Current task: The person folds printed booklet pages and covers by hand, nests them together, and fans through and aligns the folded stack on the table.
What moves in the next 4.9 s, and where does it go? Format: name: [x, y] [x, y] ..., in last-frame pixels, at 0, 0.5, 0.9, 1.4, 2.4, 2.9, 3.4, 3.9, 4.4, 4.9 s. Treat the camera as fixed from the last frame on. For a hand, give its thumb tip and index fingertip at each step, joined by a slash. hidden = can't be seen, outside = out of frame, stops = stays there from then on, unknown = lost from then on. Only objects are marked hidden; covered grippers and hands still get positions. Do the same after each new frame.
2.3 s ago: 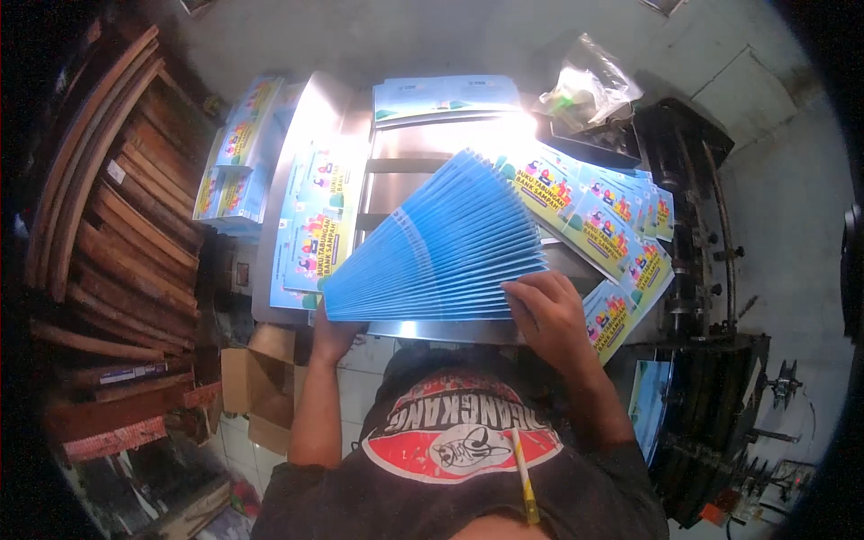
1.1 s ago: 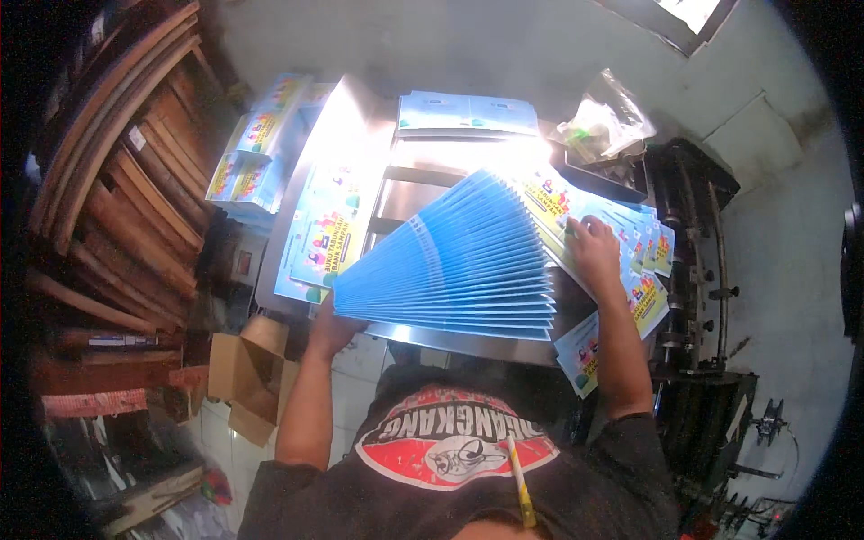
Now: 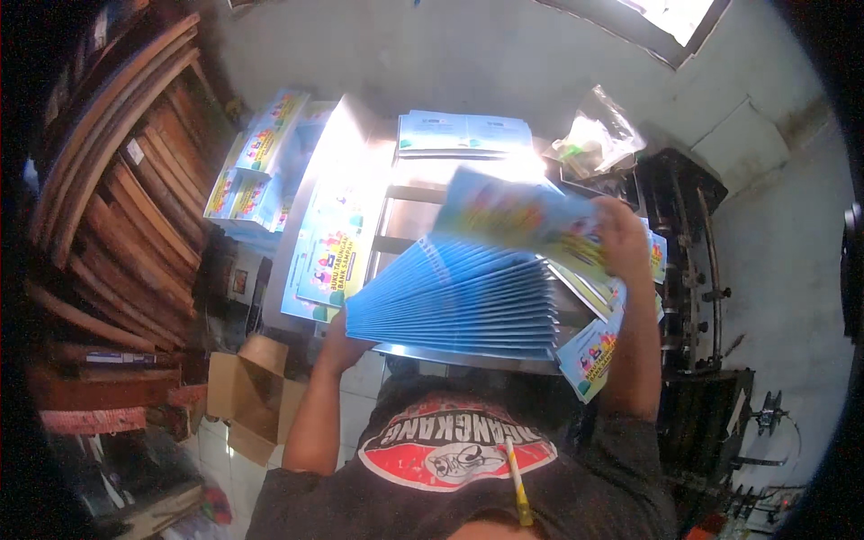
thick stack of folded blue booklets: [456, 300] [445, 296] [446, 299] [454, 299] [440, 290] [422, 300] [439, 324] [456, 330] [463, 320] [462, 320]
loose bunch of blue booklets: [594, 277] [594, 277] [594, 277] [583, 244] [574, 253] stops
left hand: [383, 329]/[372, 304] [365, 334]/[356, 315] [372, 338]/[364, 314] [373, 341]/[364, 320] [371, 338]/[361, 310] [373, 345]/[364, 315] [383, 337]/[358, 295] [386, 345]/[372, 294] [393, 345]/[378, 302] [395, 346]/[376, 302]
right hand: [597, 215]/[593, 202] [533, 236]/[531, 223] [480, 269]/[478, 265] [597, 230]/[603, 219] [454, 397]/[441, 338] [487, 308]/[484, 262] [517, 360]/[545, 297] [520, 369]/[547, 320] [525, 369]/[531, 358] [515, 378]/[513, 367]

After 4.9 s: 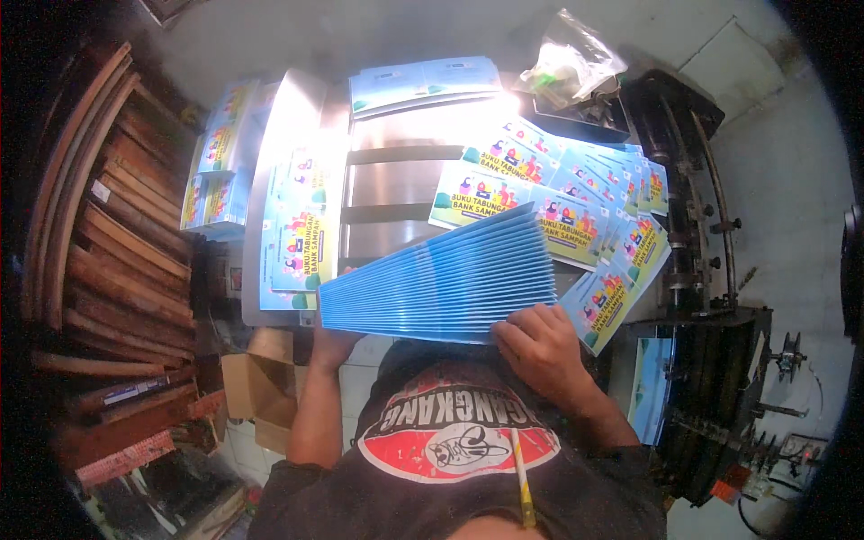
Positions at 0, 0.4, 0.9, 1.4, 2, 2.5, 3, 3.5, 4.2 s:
thick stack of folded blue booklets: [441, 283] [442, 281] [436, 320] [437, 316] [482, 298] [485, 290] [484, 292] [479, 302] [464, 327]
loose bunch of blue booklets: [543, 192] [543, 192] [541, 192] [528, 193] [515, 202] [514, 201] [511, 199] [472, 212] [469, 263]
left hand: [380, 320]/[352, 278] [371, 316]/[352, 279] [349, 322]/[350, 312] [348, 316]/[353, 307] [404, 294]/[404, 269] [410, 277]/[414, 261] [408, 293]/[407, 258] [403, 316]/[401, 284] [334, 314]/[349, 289]
right hand: [505, 342]/[501, 330] [526, 327]/[522, 316] [578, 200]/[576, 184] [543, 198]/[546, 174] [542, 180]/[562, 153] [536, 165]/[553, 142] [538, 187]/[536, 160] [477, 238]/[463, 200] [469, 270]/[449, 253]

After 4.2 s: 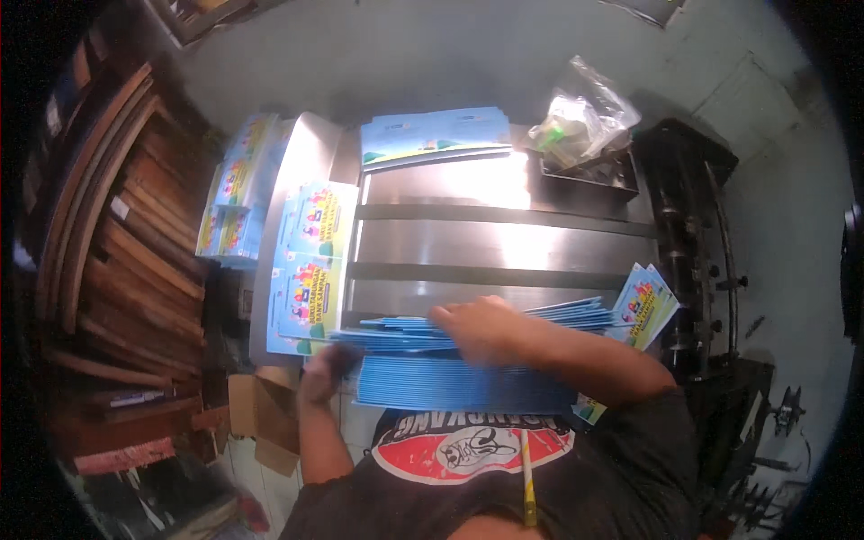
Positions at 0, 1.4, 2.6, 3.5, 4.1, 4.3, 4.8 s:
thick stack of folded blue booklets: [459, 383] [464, 342] [457, 332] stops
left hand: [337, 365]/[354, 337] [354, 289]/[366, 272] [364, 326]/[371, 295] [365, 324]/[373, 294] [365, 320]/[372, 287] stops
right hand: [464, 338]/[447, 320] [561, 306]/[551, 275] [530, 314]/[528, 291] [522, 321]/[519, 303] [530, 323]/[532, 308] [525, 323]/[527, 304] [520, 328]/[514, 290]

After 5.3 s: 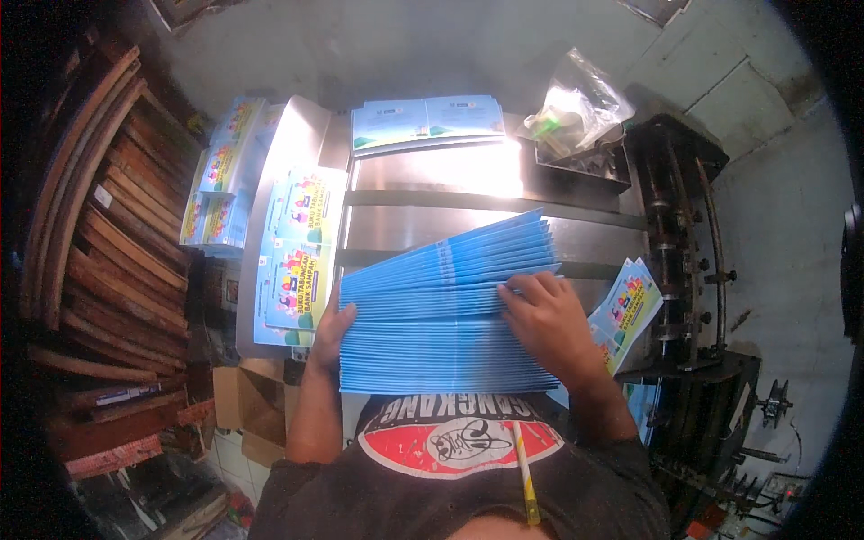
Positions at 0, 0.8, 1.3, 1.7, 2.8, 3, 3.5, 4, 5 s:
thick stack of folded blue booklets: [450, 312] [458, 319] [459, 344] [463, 343] [449, 353] [448, 347] [445, 344] [449, 331] [443, 319]
small batch of blue booklets: hidden [700, 235] [623, 203] [693, 222] [627, 323] stops
left hand: [350, 304]/[359, 275] [340, 281]/[362, 285] [346, 315]/[366, 312] [348, 318]/[371, 315] [322, 338]/[341, 296] [301, 337]/[333, 296] [378, 387]/[342, 314] [383, 373]/[357, 321] [350, 390]/[329, 279]
right hand: [511, 318]/[507, 293] [696, 286]/[700, 277] [663, 239]/[664, 226] [726, 226]/[721, 213] [598, 351]/[560, 301] [596, 356]/[554, 307] [521, 388]/[558, 312] [523, 360]/[549, 300] [534, 334]/[538, 307]

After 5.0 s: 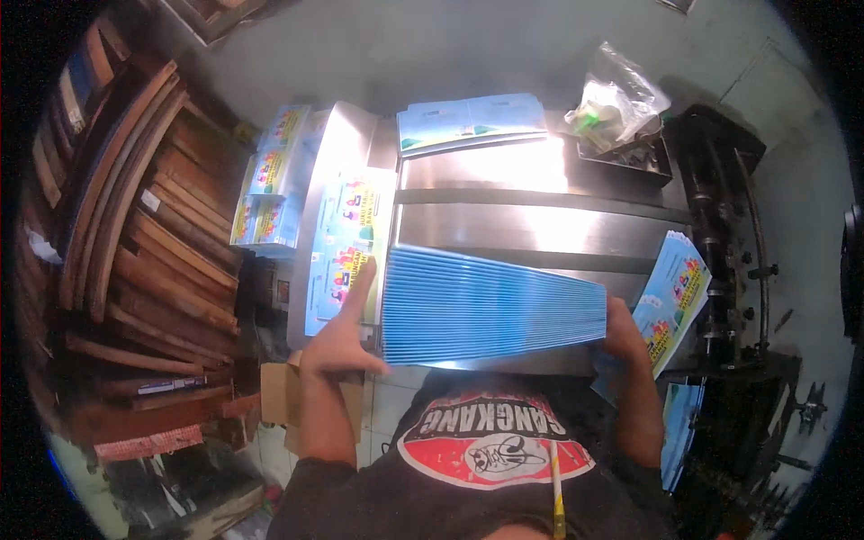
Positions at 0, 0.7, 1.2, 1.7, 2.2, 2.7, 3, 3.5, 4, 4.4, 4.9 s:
thick stack of folded blue booklets: [489, 308] [496, 305] [494, 309] [488, 225] [483, 266] [482, 269] [490, 266] [493, 294] [491, 311] [483, 318] [481, 322]
left hand: [399, 373]/[379, 270] [477, 330]/[479, 290] [480, 328]/[480, 291] [491, 247]/[452, 227] [489, 287]/[460, 244] [470, 269]/[435, 242] [444, 256]/[432, 242] [482, 301]/[466, 262] [477, 338]/[481, 283] [460, 349]/[465, 299] [418, 357]/[402, 324]
right hand: [577, 321]/[580, 294] [582, 341]/[594, 278] [522, 331]/[526, 289] [516, 262]/[542, 233] [486, 259]/[507, 239] [502, 271]/[547, 238] [566, 266]/[571, 241] [516, 307]/[510, 277] [536, 330]/[524, 276] [565, 336]/[556, 280] [555, 350]/[579, 282]

